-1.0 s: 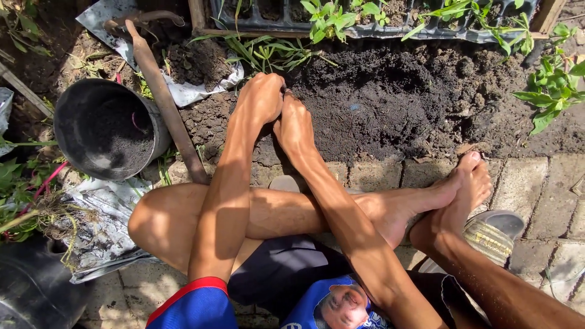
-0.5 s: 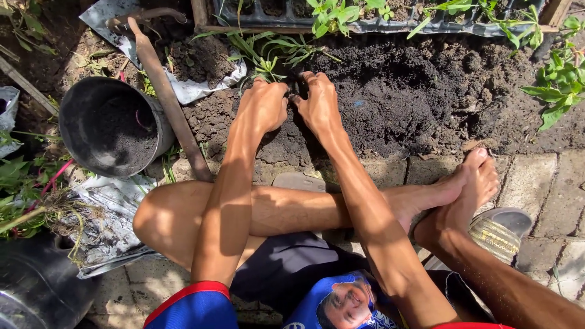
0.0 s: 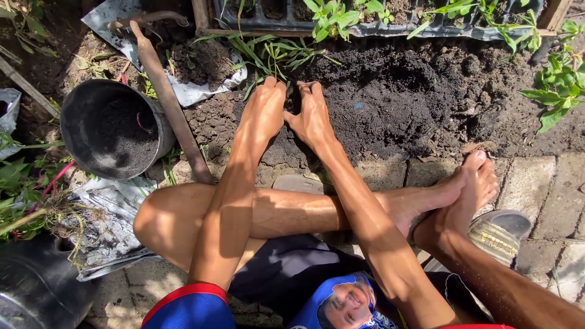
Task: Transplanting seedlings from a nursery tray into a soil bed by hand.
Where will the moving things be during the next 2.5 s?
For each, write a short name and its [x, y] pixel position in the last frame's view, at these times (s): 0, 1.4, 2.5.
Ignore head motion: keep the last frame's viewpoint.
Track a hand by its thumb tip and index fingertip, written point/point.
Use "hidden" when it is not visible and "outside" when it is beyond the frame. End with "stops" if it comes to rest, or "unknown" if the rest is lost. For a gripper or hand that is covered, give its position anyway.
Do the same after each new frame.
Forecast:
left hand: [271, 105]/[281, 91] [269, 116]/[270, 95] [289, 88]/[290, 84]
right hand: [288, 112]/[302, 81] [282, 105]/[286, 85] [308, 84]/[309, 74]

